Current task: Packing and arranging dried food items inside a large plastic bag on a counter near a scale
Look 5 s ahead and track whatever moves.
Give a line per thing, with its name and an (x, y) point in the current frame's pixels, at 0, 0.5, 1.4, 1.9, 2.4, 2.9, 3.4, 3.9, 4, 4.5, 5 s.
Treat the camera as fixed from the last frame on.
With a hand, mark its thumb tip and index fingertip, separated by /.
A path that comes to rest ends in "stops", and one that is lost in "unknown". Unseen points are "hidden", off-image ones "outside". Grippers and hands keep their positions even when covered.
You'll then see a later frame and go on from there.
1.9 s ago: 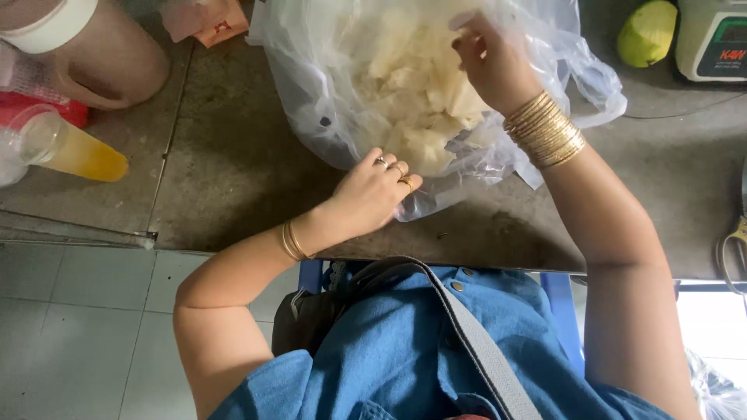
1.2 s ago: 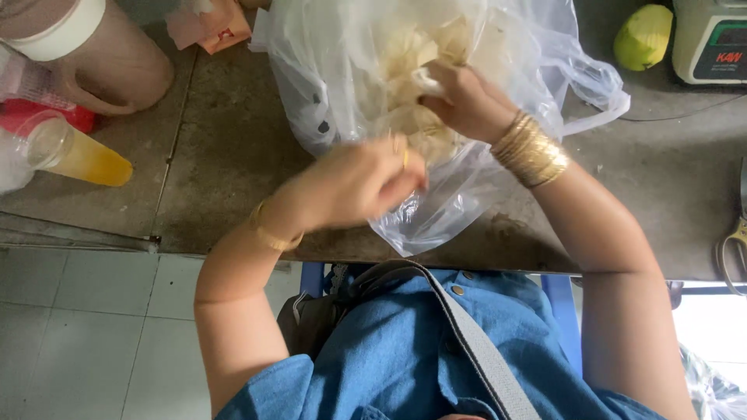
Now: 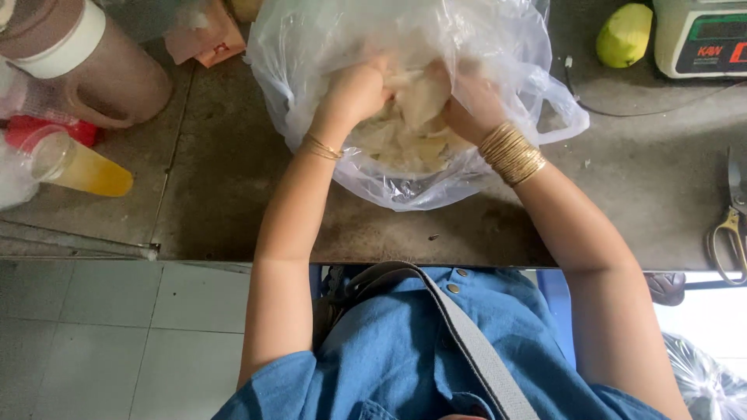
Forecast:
left hand: (387, 90)/(390, 61) (386, 68)/(376, 71) (406, 71)/(406, 46) (415, 64)/(392, 74) (409, 79)/(399, 83) (411, 92)/(408, 51) (415, 89)/(396, 94) (395, 111)/(413, 73) (396, 109)/(416, 80) (409, 120)/(395, 64) (411, 51)/(373, 36)
right hand: (457, 98)/(452, 108) (439, 84)/(429, 59) (422, 77)/(424, 85) (424, 88)/(424, 59) (401, 96)/(415, 98) (428, 72)/(425, 81) (426, 72)/(426, 82) (408, 119)/(418, 81) (422, 103)/(421, 95) (390, 113)/(422, 69) (419, 92)/(430, 103)

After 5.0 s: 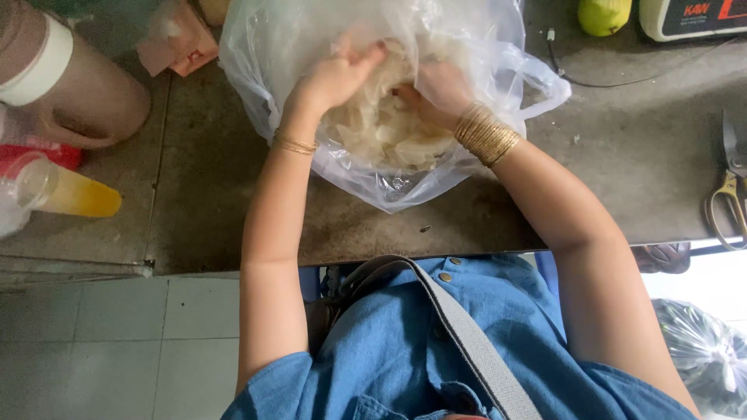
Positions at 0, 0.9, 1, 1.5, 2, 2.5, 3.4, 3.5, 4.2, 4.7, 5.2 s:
pile of pale dried food pieces: (385, 105) (379, 97) (375, 96) (373, 95) (381, 93) (379, 96) (386, 93) (388, 92) (388, 96) (393, 98) (375, 91)
left hand: (381, 42)/(343, 28) (339, 39)/(318, 14) (335, 39)/(319, 16) (321, 29)/(322, 18) (351, 49)/(348, 38) (356, 32)/(351, 17) (378, 19)/outside (380, 11)/outside (357, 73)/(357, 44) (381, 37)/(389, 7) outside
right hand: (398, 82)/(410, 92) (402, 80)/(419, 77) (399, 79)/(421, 97) (402, 81)/(422, 97) (403, 79)/(421, 95) (407, 79)/(418, 75) (408, 90)/(419, 85) (405, 92)/(416, 80) (402, 100)/(417, 96) (415, 88)/(421, 83) (424, 96)/(427, 101)

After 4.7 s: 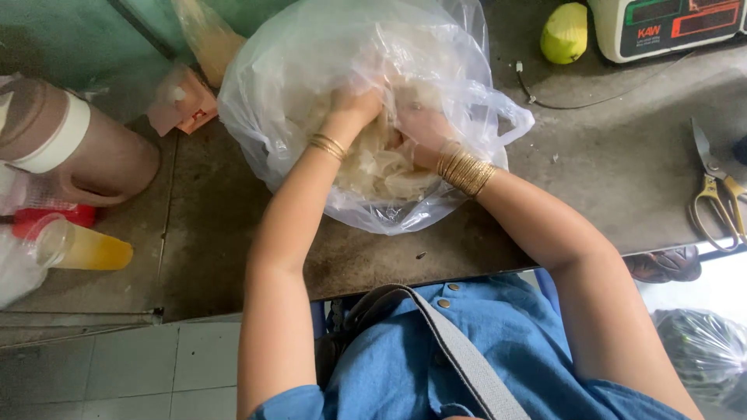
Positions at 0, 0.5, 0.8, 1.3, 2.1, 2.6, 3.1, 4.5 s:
pile of pale dried food pieces: (378, 140) (363, 134) (370, 135) (379, 138) (372, 139) (374, 138) (377, 144) (375, 144)
left hand: (362, 89)/(366, 63) (324, 49)/(335, 21) (358, 102)/(345, 43) (360, 98)/(358, 82) (345, 85)/(341, 55) (338, 85)/(326, 50) (373, 108)/(369, 78) (383, 116)/(369, 70)
right hand: (397, 129)/(403, 124) (407, 135)/(410, 139) (406, 133)/(405, 133) (399, 130)/(397, 138) (371, 80)/(361, 78) (387, 102)/(381, 97) (387, 90)/(380, 94) (381, 85)/(402, 102)

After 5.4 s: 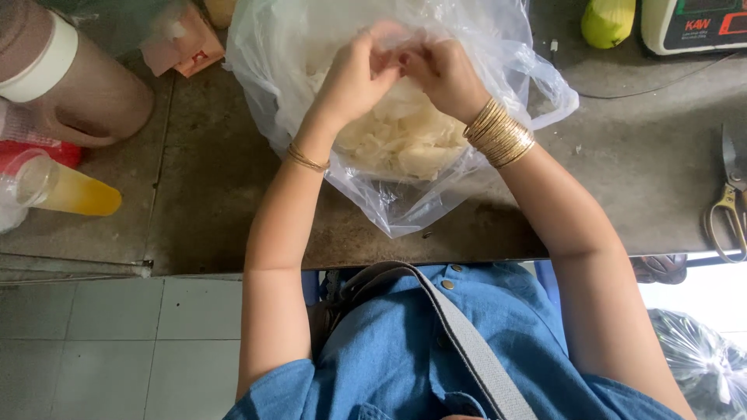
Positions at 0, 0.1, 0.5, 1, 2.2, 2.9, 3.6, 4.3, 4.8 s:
left hand: (402, 66)/(404, 35) (388, 80)/(382, 52) (382, 92)/(387, 69) (383, 85)/(371, 59) (375, 78)/(374, 51) (417, 9)/outside (425, 13)/outside (430, 23)/(432, 18) (415, 11)/(419, 15)
right hand: (406, 55)/(407, 76) (410, 49)/(405, 51) (412, 100)/(401, 70) (389, 85)/(413, 79) (425, 27)/(427, 36) (406, 102)/(411, 76) (408, 120)/(408, 76) stops

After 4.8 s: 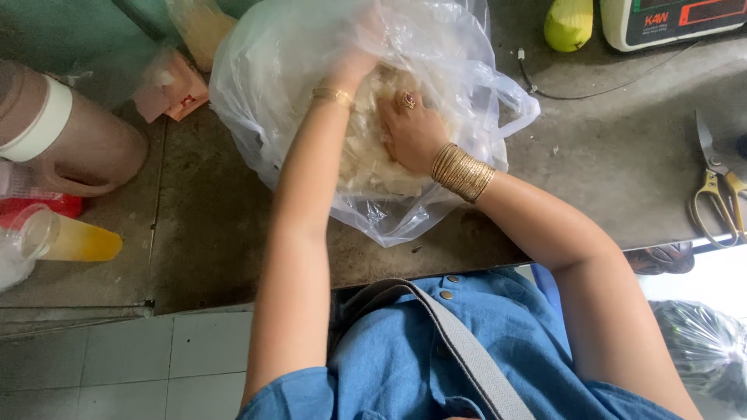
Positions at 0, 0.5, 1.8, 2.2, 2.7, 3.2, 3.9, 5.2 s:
pile of pale dried food pieces: (376, 134) (372, 133) (381, 129) (392, 134) (379, 129) (386, 134) (383, 133) (386, 127)
left hand: (382, 42)/(386, 45) (359, 98)/(360, 91) (354, 98)/(336, 82) (375, 55)/(373, 27) (367, 48)/(361, 20) (373, 29)/(373, 21) (372, 50)/(359, 2) (377, 51)/(378, 43)
right hand: (386, 139)/(384, 104) (393, 130)/(380, 101) (405, 82)/(400, 80) (426, 73)/(404, 60) (407, 87)/(411, 104) (390, 94)/(402, 115) (392, 92)/(399, 100) (397, 85)/(389, 76)

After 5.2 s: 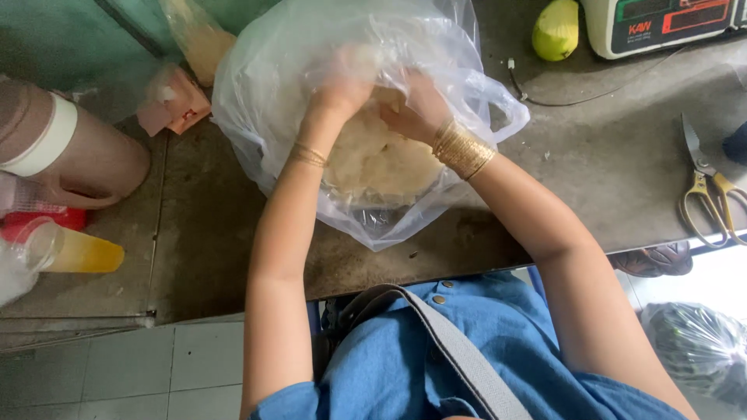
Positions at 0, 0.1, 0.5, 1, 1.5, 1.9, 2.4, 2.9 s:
left hand: (363, 70)/(364, 62) (359, 74)/(355, 75) (360, 92)/(349, 73) (333, 68)/(332, 65) (343, 85)/(345, 55) (341, 84)/(340, 62) (318, 100)/(333, 89) (360, 139)/(360, 98)
right hand: (382, 102)/(374, 94) (354, 106)/(352, 86) (360, 104)/(370, 111) (370, 88)/(376, 96) (361, 106)/(354, 67) (414, 85)/(380, 68) (380, 87)/(380, 71) (380, 138)/(381, 115)

